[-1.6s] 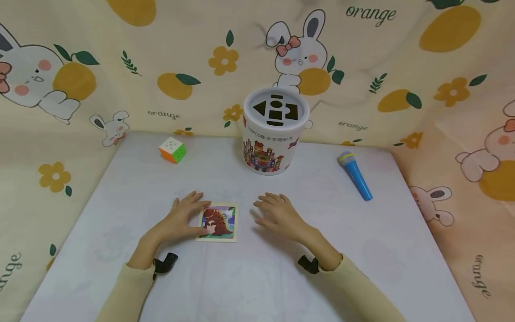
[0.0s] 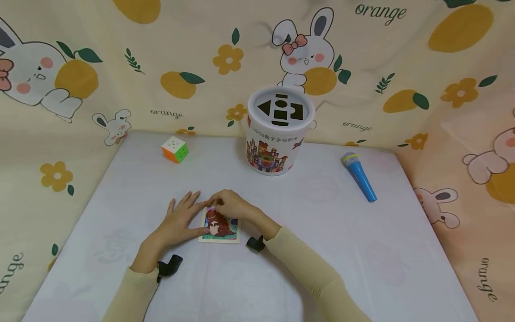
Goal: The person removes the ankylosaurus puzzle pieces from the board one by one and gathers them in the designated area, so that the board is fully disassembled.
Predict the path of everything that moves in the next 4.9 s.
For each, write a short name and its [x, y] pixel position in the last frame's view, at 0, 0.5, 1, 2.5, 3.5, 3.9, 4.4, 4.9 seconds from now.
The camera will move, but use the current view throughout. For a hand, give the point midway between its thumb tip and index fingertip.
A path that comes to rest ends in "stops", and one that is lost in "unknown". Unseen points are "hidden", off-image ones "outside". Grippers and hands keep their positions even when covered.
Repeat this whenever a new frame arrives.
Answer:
pink puzzle piece with dinosaur head: [211, 212] [211, 212] [211, 211] [253, 210] [257, 214] stops
right hand: [216, 206] [217, 207] [216, 208] [257, 205] [253, 208] [224, 208] [221, 211] [220, 215]

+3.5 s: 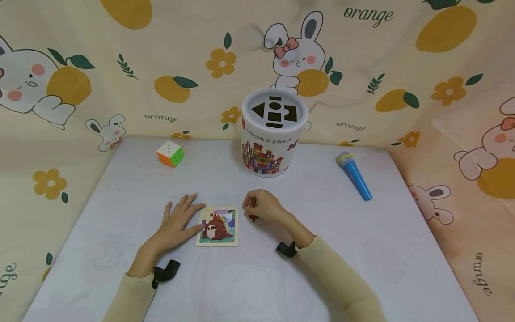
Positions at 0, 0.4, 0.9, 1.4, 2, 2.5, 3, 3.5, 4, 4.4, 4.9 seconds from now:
puzzle piece with yellow spikes: [218, 215] [218, 215] [217, 216] [215, 214] [222, 209] [265, 214] [273, 215] stops
right hand: [249, 209] [220, 210] [217, 214] [217, 217] [226, 207] [263, 210] [274, 213] [277, 212] [277, 212] [251, 210] [231, 213]

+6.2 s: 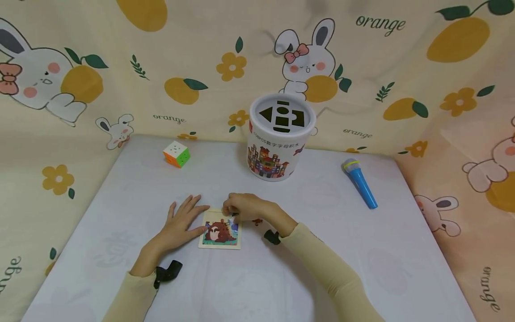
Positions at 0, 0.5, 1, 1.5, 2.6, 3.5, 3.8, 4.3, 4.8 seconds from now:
white and green corner puzzle piece: [233, 218] [233, 218] [232, 219] [232, 217] [290, 218] [299, 222] stops
right hand: [235, 220] [235, 222] [234, 223] [233, 222] [290, 217] [289, 219] [249, 218] [216, 216] [211, 217]

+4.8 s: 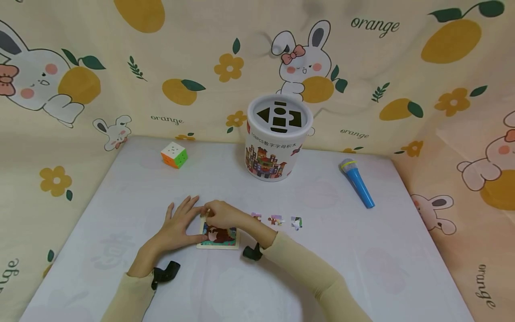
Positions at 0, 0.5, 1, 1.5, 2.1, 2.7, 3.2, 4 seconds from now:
blue, cream and brown puzzle piece: [208, 229] [209, 228] [210, 225] [234, 226] [255, 240] stops
right hand: [209, 218] [212, 222] [216, 224] [239, 222] [257, 239] [258, 238] [250, 230] [217, 227]

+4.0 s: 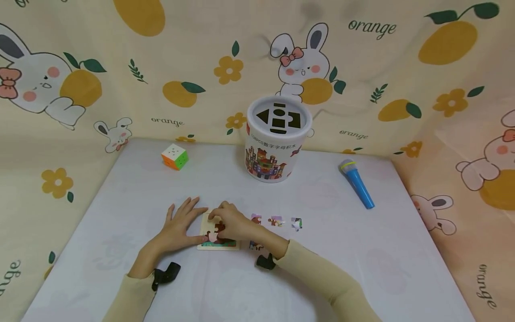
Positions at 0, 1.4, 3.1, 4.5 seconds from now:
brown cross-shaped puzzle piece: [220, 228] [221, 228] [278, 244] [279, 248]
right hand: [217, 228] [224, 226] [281, 237] [265, 233]

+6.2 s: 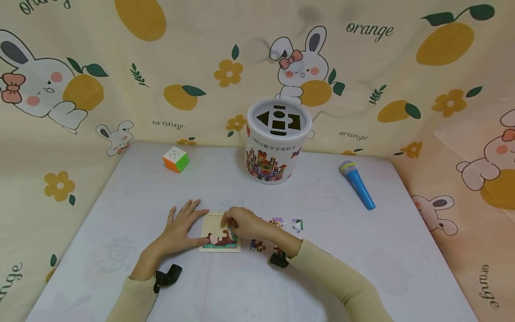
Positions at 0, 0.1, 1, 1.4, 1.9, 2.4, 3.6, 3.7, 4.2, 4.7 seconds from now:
blue and purple edge puzzle piece: [233, 233] [233, 233] [233, 233] [233, 233] [232, 230] [232, 230] [233, 231] [233, 231] [234, 229] [249, 225]
right hand: [233, 229] [233, 229] [232, 229] [230, 232] [233, 232] [232, 232] [234, 225] [234, 225] [239, 223] [253, 218]

